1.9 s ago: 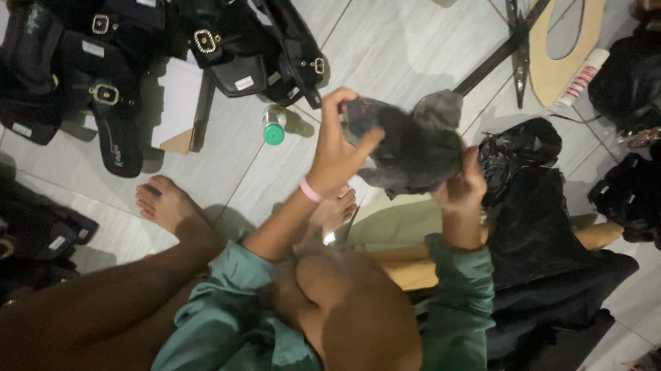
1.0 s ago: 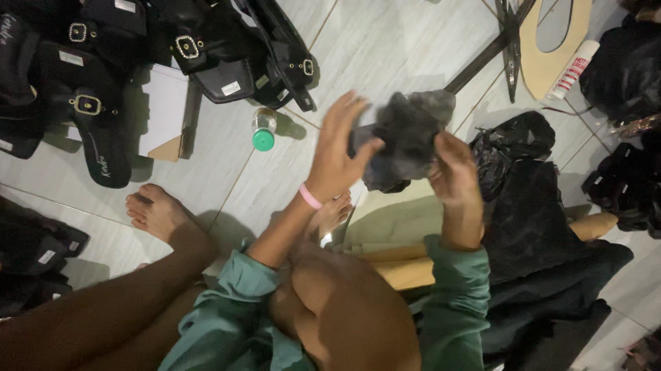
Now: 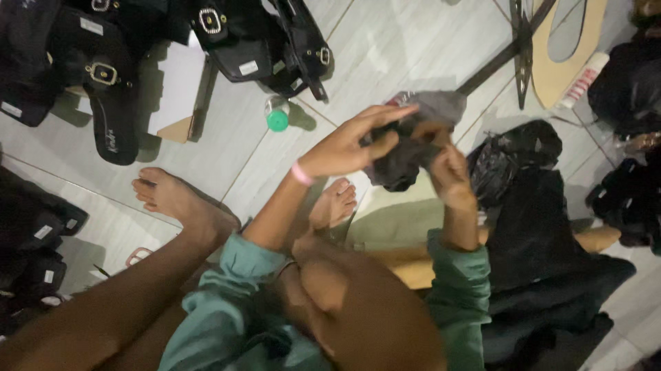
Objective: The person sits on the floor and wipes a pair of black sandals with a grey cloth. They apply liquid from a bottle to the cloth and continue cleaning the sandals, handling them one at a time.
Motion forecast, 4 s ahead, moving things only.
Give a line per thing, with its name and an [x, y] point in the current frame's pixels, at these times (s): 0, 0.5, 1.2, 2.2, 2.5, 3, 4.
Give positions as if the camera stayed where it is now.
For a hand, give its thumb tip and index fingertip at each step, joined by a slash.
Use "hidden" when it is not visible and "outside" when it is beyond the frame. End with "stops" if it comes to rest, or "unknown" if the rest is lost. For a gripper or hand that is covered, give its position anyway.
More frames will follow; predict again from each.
grey cloth: [413, 136] [387, 245] [364, 181] [349, 164] [334, 165] [346, 192] [333, 192]
left hand: [397, 143]/[414, 116] [342, 257]/[344, 245] [275, 235]/[277, 212] [290, 148]/[286, 159] [329, 215]/[344, 209] [334, 215]/[355, 178] [327, 230]/[326, 219]
right hand: [443, 150]/[424, 134] [433, 253]/[429, 248] [446, 161]/[458, 154] [454, 166]/[457, 155] [355, 191]/[363, 162] [410, 212]/[398, 193] [380, 213]/[372, 210]

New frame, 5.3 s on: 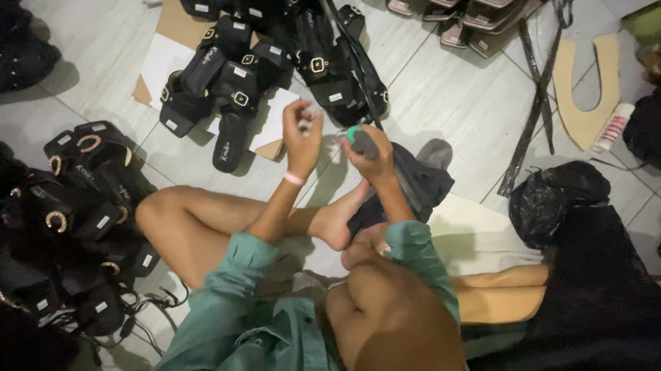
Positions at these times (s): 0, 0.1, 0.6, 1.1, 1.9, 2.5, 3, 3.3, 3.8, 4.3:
grey cloth: [408, 183] [411, 184] [423, 195] [420, 192] [415, 198] [425, 211] [422, 217] [421, 209] [421, 220] [414, 207]
clear bottle with green cap: [347, 138] [351, 141] [412, 179] [391, 150] [383, 142] stops
left hand: [319, 111]/[310, 105] [342, 91]/[337, 86] [413, 79]/[389, 50] [395, 161]/[400, 140] [389, 155]/[372, 124] [410, 222]/[412, 213] [400, 228]/[407, 219] [407, 216]/[411, 216] [405, 221]/[413, 201] [413, 179]/[411, 177]
right hand: [344, 143]/[354, 128] [351, 149]/[360, 131] [418, 180]/[436, 172] [469, 185]/[457, 176] [451, 231]/[447, 226] [447, 254]/[453, 239] [459, 257]/[463, 250] [450, 244]/[457, 224] [425, 243]/[429, 228] [444, 243]/[438, 228]

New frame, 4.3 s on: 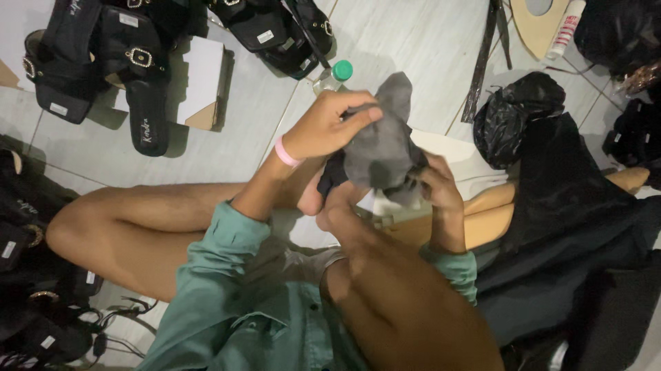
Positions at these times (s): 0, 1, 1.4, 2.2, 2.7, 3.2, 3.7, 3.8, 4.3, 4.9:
grey cloth: [380, 146] [383, 159] [385, 158] [375, 130] [383, 113] [377, 122] [410, 129] [410, 127] [383, 113] [359, 125]
clear bottle with green cap: [333, 77] [333, 77] [333, 77] [333, 77] [339, 60] [374, 63] [528, 116] [516, 111] [415, 37] [348, 33]
black sandal with square buckle: hidden hidden hidden hidden hidden hidden hidden hidden [282, 110] [263, 103]
black sandal with square buckle: hidden hidden hidden hidden hidden hidden hidden hidden [294, 153] [230, 129]
left hand: [377, 118]/[374, 115] [386, 107]/[386, 102] [393, 125]/[393, 118] [340, 133]/[339, 133] [293, 129]/[293, 134] [330, 37]/[316, 27] outside outside [267, 156]/[260, 125] [277, 140]/[239, 116]
right hand: [414, 176]/[407, 162] [430, 167]/[409, 171] [416, 188]/[413, 187] [394, 123]/[399, 119] [330, 69]/[351, 50] [385, 62]/[401, 59] [503, 115]/[514, 110] [506, 113]/[517, 109] [419, 45]/[434, 37] [383, 70]/[392, 61]

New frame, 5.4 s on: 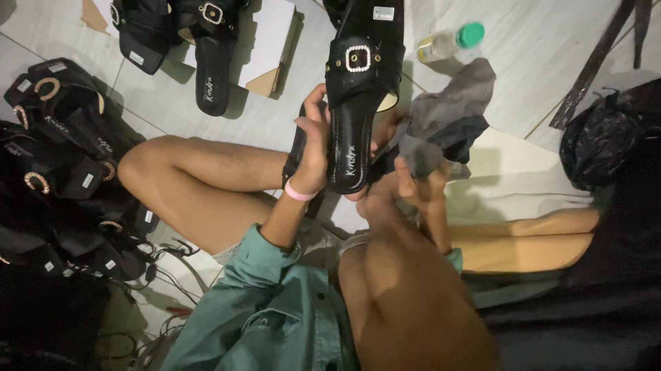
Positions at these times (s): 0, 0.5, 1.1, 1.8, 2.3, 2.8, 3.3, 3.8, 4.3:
grey cloth: [439, 124] [432, 125] [429, 136] [433, 119] [433, 123] stops
black sandal with square buckle: [362, 88] [349, 94] [342, 84] [354, 98] [351, 111] [343, 117] [329, 118] [338, 129] [340, 133]
left hand: [303, 119]/[331, 83] [280, 125]/[323, 87] [320, 150]/[327, 95] [347, 159]/[318, 109] [356, 161]/[316, 113] [353, 149]/[320, 104] [342, 151]/[319, 112] [347, 161]/[320, 110] [339, 159]/[332, 114]
right hand: [386, 150]/[382, 136] [371, 169]/[371, 159] [368, 210]/[366, 203] [376, 176]/[392, 158] [373, 183]/[375, 163] [360, 184]/[377, 153] [390, 164]/[395, 146] [377, 184]/[397, 163] [383, 184]/[389, 178]

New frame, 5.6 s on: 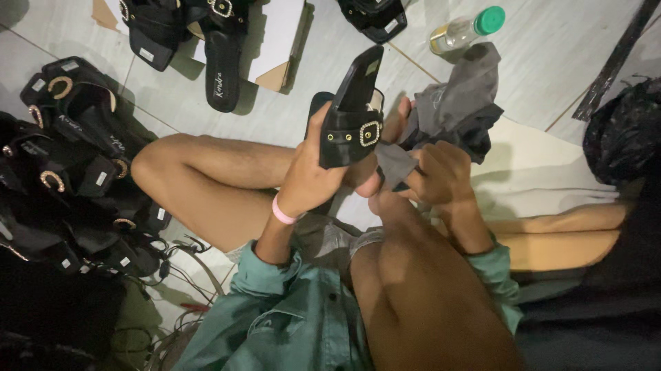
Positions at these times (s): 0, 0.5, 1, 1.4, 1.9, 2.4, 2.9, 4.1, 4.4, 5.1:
grey cloth: [449, 113] [447, 113] [450, 113] [449, 116] [452, 116] [451, 115] [454, 115] [445, 105] [459, 89] [465, 95]
clear bottle with green cap: [466, 30] [466, 30] [466, 30] [466, 30] [466, 30] [466, 30] [466, 30] [470, 28] [495, 12] [536, 20]
black sandal with square buckle: [349, 124] [352, 124] [341, 113] [344, 114] [346, 115] [346, 116] [348, 116] [369, 143] [372, 139] [383, 119]
left hand: [350, 150]/[333, 99] [354, 149]/[328, 100] [339, 145]/[311, 94] [339, 151]/[317, 97] [339, 155]/[320, 101] [340, 156]/[321, 103] [341, 159]/[324, 102] [366, 166]/[333, 96] [363, 166]/[357, 93] [390, 153]/[368, 83]
right hand: [372, 191]/[391, 162] [375, 203]/[383, 180] [383, 191]/[387, 173] [374, 182]/[377, 164] [381, 190]/[384, 171] [378, 182]/[386, 160] [384, 181]/[385, 161] [469, 22]/[493, 16] [517, 7]/[542, 10] [573, 24]/[572, 32]

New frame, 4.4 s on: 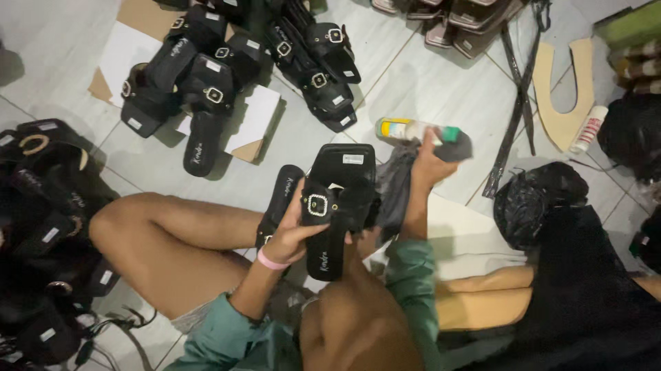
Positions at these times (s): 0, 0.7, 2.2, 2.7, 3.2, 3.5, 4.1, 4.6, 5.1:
clear bottle with green cap: [417, 131] [444, 139] [418, 125] stops
black sandal with square buckle: [336, 208] [344, 194] [349, 196] [346, 191] [343, 190] [345, 189] [341, 188] [342, 198] [342, 197]
left hand: [328, 229]/[325, 174] [350, 221]/[333, 167] [356, 224]/[333, 162] [359, 220]/[325, 162] [355, 216]/[324, 157] [348, 220]/[323, 155] [343, 222]/[323, 158] [348, 228]/[325, 165] [346, 229]/[323, 168]
right hand: [433, 130]/[449, 133] [468, 144]/[470, 149] [377, 230]/[384, 217] [371, 237]/[384, 228] [376, 224]/[390, 217] [366, 242]/[377, 232] [378, 227]/[389, 217] [375, 226]/[380, 212] [362, 239]/[386, 226]

